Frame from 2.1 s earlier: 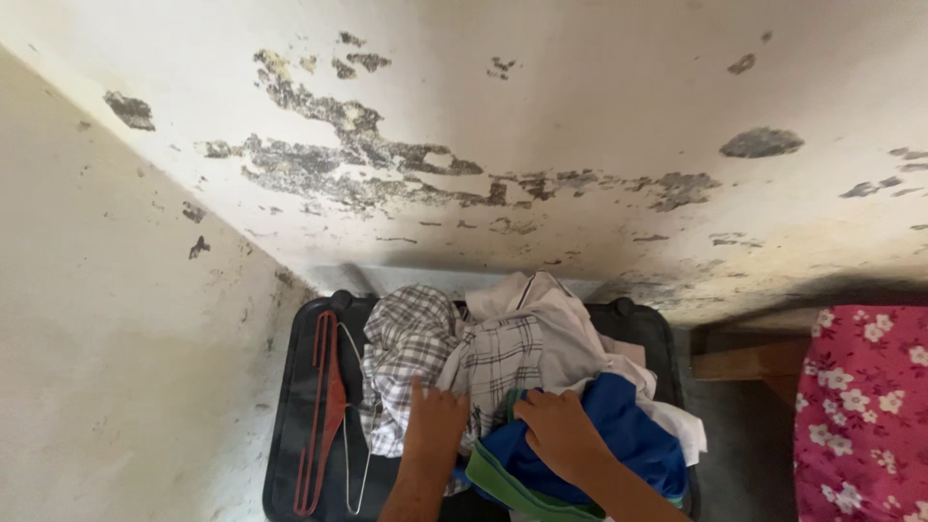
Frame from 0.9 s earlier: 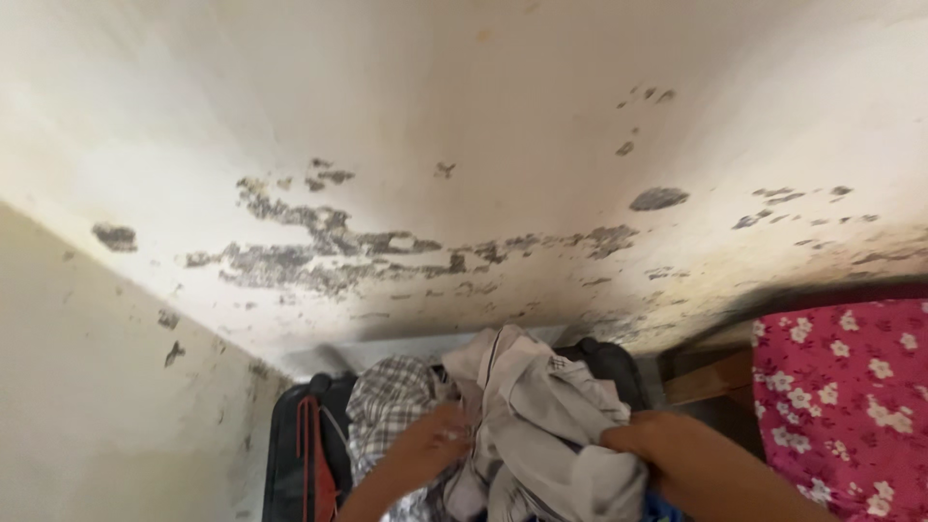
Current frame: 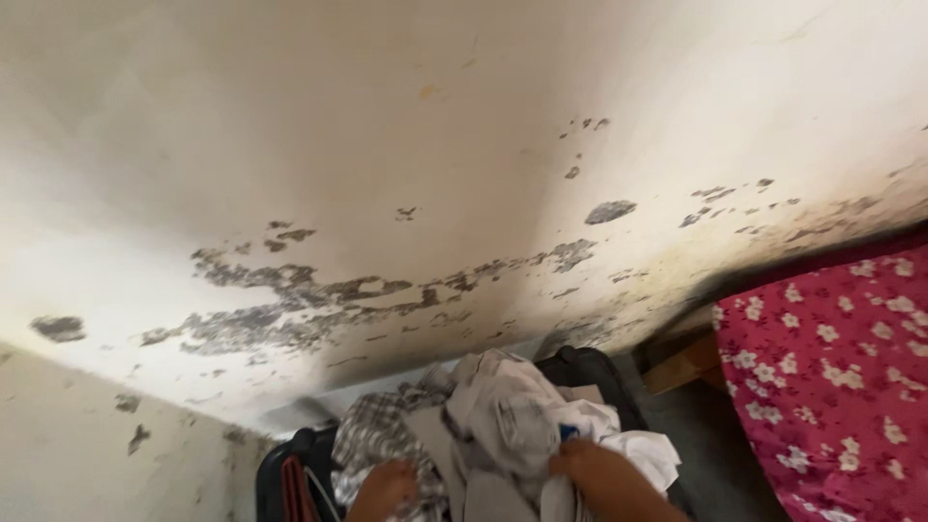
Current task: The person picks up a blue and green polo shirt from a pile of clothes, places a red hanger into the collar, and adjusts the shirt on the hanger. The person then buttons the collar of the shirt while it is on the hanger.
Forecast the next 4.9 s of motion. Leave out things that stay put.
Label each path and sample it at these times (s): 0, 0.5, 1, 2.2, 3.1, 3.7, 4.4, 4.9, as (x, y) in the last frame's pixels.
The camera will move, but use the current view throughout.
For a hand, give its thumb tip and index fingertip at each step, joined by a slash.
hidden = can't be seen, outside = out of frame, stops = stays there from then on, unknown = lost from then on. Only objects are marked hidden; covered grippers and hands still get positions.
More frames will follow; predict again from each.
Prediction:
blue and green polo shirt: (563, 500) (568, 505) (596, 510) (594, 510) (587, 401) (599, 330) (537, 378) (521, 394)
gray and white plaid shirt: (380, 449) (402, 466) outside outside outside outside outside outside
light gray garment: (508, 442) (509, 468) (537, 479) (558, 407) (503, 418) (486, 407) hidden hidden
left hand: (417, 466)/(400, 463) (459, 437)/(447, 426) (455, 455)/(440, 434) (534, 429)/(509, 354) (461, 439)/(449, 364) (448, 424)/(443, 360) (477, 411)/(480, 367) (465, 453)/(432, 334)
right hand: (574, 478)/(552, 474) (539, 441)/(511, 439) (564, 433)/(503, 378) (509, 385)/(470, 397) (584, 394)/(542, 373) (581, 308)/(535, 287) (513, 296)/(472, 280) (483, 283)/(459, 262)

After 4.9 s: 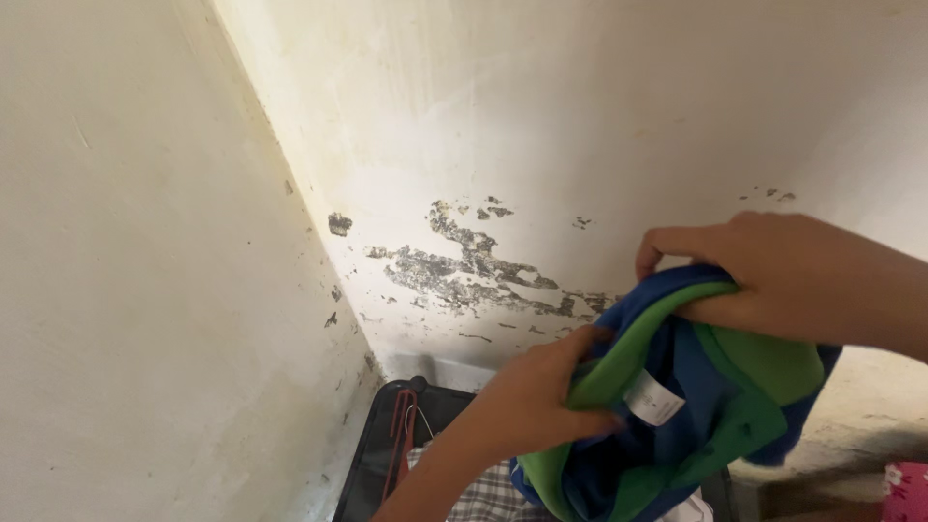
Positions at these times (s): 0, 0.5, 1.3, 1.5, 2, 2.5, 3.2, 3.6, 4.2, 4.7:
blue and green polo shirt: (682, 399) (628, 372) (621, 331) (607, 306) (617, 269) (601, 276) (593, 275) (576, 278) (576, 287) (597, 264)
left hand: (614, 427)/(609, 335) (556, 276)/(573, 259) (633, 198)/(621, 152) (612, 196)/(602, 144) (513, 181)/(512, 163) (515, 89)/(514, 94) (466, 204)/(463, 144) (451, 180)/(451, 168) (477, 141)/(481, 144) (499, 97)/(493, 72)
right hand: (676, 307)/(656, 287) (678, 299)/(686, 274) (665, 212)/(666, 164) (731, 133)/(719, 100) (746, 113)/(759, 70) (671, 159)/(669, 101) (741, 64)/(717, 36) (666, 161)/(667, 103) (672, 140)/(692, 161) (723, 49)/(730, 57)

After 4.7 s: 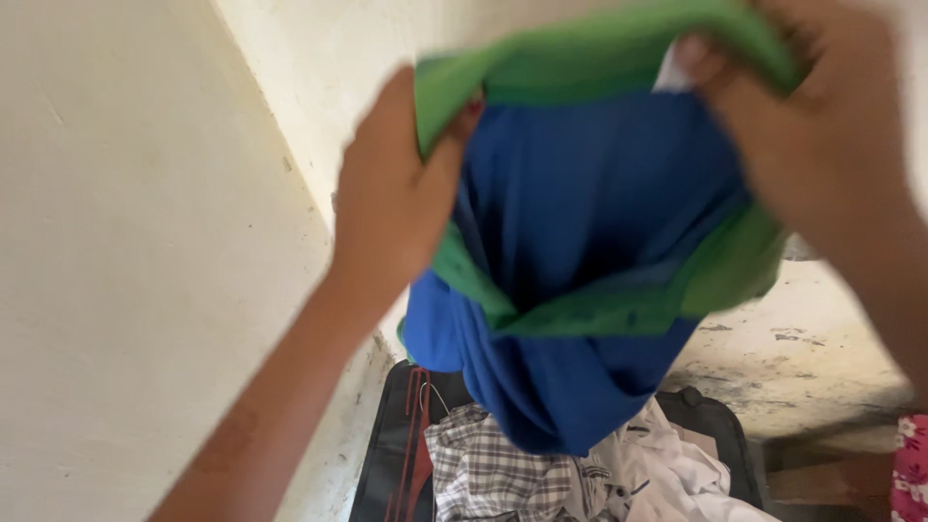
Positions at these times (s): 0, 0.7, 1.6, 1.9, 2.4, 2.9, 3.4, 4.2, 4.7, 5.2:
blue and green polo shirt: (573, 261) (548, 228) (593, 323) (608, 308) (557, 343) (601, 312) (610, 320) (602, 329) (562, 352) (641, 433)
left hand: (471, 100)/(469, 77) (452, 45)/(464, 16) (598, 159)/(567, 89) (583, 169)/(589, 148) (605, 145)/(599, 131) (540, 324)/(539, 280) (460, 423)/(455, 410) (427, 411)/(424, 412) (420, 447)/(419, 447) outside
right hand: (689, 55)/(699, 63) (666, 65)/(682, 3) (650, 177)/(644, 137) (641, 122)/(642, 81) (558, 229)/(554, 192) (683, 141)/(662, 139) (694, 150)/(679, 138) (650, 196)/(630, 189) (611, 317)/(612, 274) (779, 452)/(775, 436)

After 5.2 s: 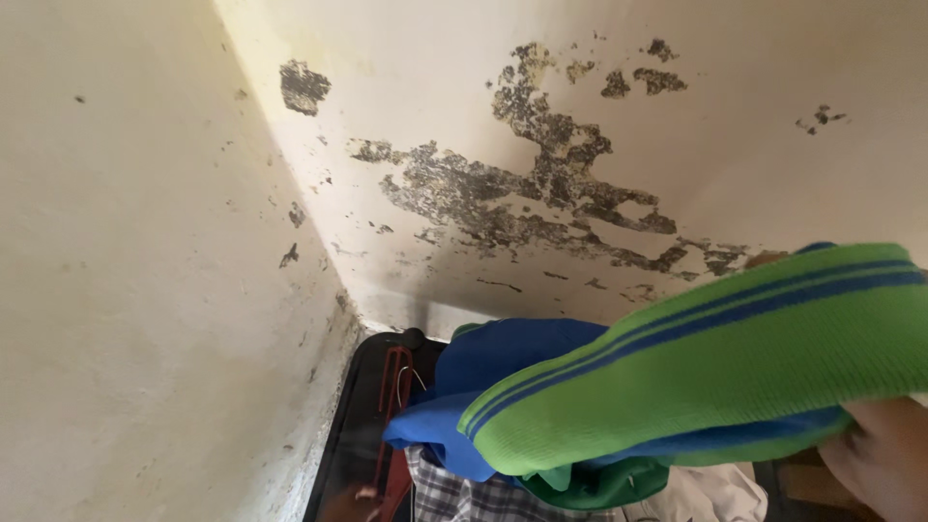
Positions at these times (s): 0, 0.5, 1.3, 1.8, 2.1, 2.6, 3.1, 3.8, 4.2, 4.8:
blue and green polo shirt: (638, 391) (619, 407) (626, 387) (655, 372) (673, 374) (658, 382) (704, 368) (927, 370) outside hidden
red plastic hanger: (394, 464) (384, 453) (373, 396) (352, 347) (356, 342) (395, 298) (384, 222) (397, 136) outside hidden
left hand: (383, 493)/(377, 489) (371, 479)/(372, 477) (354, 421)/(356, 420) (326, 418)/(336, 384) (336, 419)/(341, 379) (369, 428)/(380, 364) (335, 391)/(365, 327) (336, 352)/(370, 284) (317, 257)/(338, 190) unknown
right hand: (814, 430)/(812, 411) (788, 418)/(792, 398) (789, 351)/(781, 299) (833, 329)/(842, 273) (845, 333)/(852, 272) (844, 324)/(837, 269) (901, 269)/(908, 213) outside unknown

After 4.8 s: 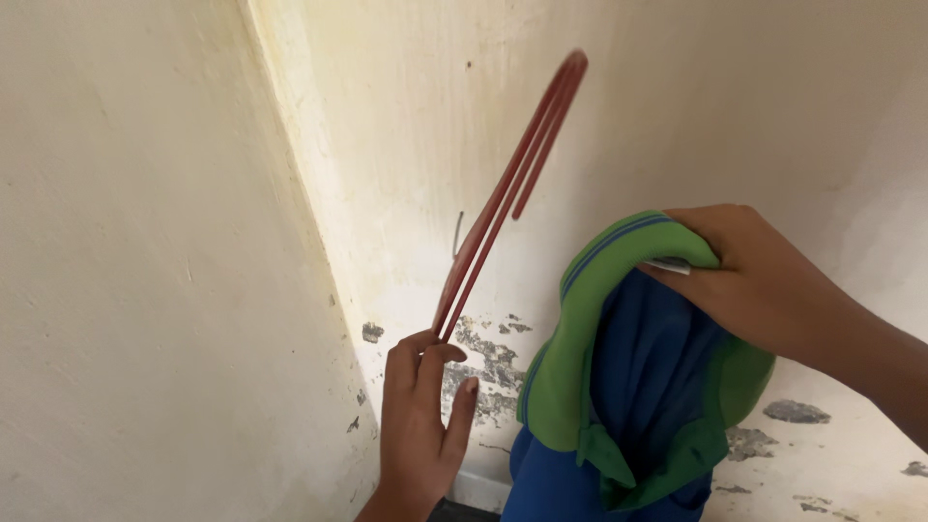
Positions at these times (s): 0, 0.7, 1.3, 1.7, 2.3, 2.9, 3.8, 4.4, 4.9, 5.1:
blue and green polo shirt: (638, 384) (645, 263) (625, 134) (629, 104) (595, 112) (602, 144) (596, 174) (605, 193) (572, 266) (576, 270)
red plastic hanger: (464, 268) (517, 93) outside outside outside outside outside (605, 31) (608, 152) (607, 152)
left hand: (470, 376)/(460, 356) (578, 248)/(510, 194) (577, 53)/(519, 0) (560, 34)/(541, 4) (499, 26)/outside (529, 31)/outside (539, 136)/(548, 60) (541, 133)/(538, 83) (514, 232)/(511, 188) (526, 231)/(518, 190)
right hand: (639, 263)/(617, 260) (634, 92)/(632, 91) outside outside outside (609, 47)/outside (605, 58)/(583, 2) (617, 96)/(603, 22) (598, 247)/(589, 149) (601, 255)/(586, 156)

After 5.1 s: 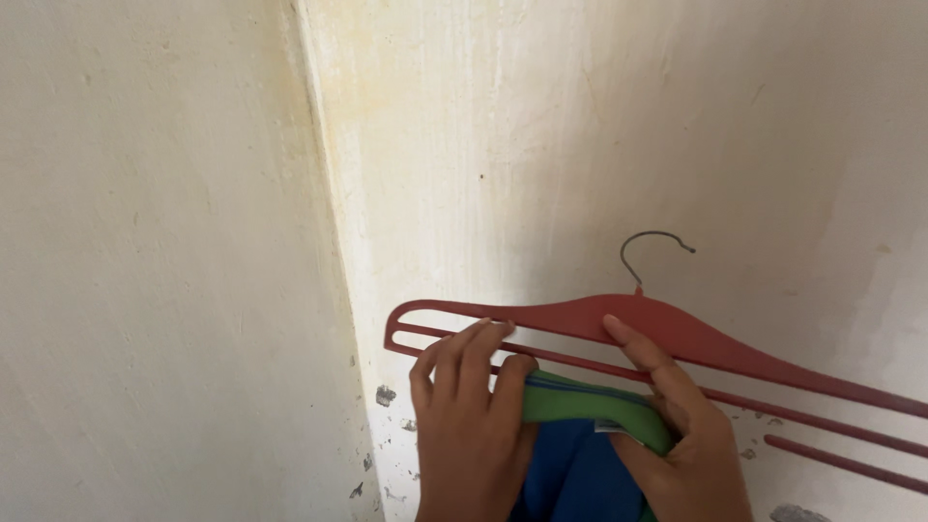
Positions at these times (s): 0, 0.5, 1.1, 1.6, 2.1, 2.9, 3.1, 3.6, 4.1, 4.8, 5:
blue and green polo shirt: (583, 457) (577, 471) (546, 461) (552, 435) (587, 442) (591, 432) (591, 431) (587, 406) (635, 358) (644, 348) (654, 342)
red plastic hanger: (635, 329) (615, 337) (623, 332) (660, 256) (632, 309) (640, 345) (646, 340) (677, 300) (764, 209) (792, 189) (824, 179)
left hand: (533, 399)/(527, 359) (535, 376)/(568, 295) (525, 354)/(561, 283) (512, 311)/(522, 218) (544, 337)/(543, 207) (529, 340)/(516, 229) (526, 333)/(516, 255) (510, 317)/(521, 279) (562, 295)/(552, 279) (602, 308)/(582, 303) (571, 326)/(563, 320)
right hand: (620, 436)/(615, 323) (612, 426)/(613, 335) (633, 407)/(647, 327) (628, 334)/(666, 284) (625, 355)/(600, 316) (616, 385)/(622, 370) (624, 368)/(635, 349) (668, 336)/(657, 302) (709, 247)/(700, 241) (729, 233)/(722, 222) (747, 219)/(758, 213)

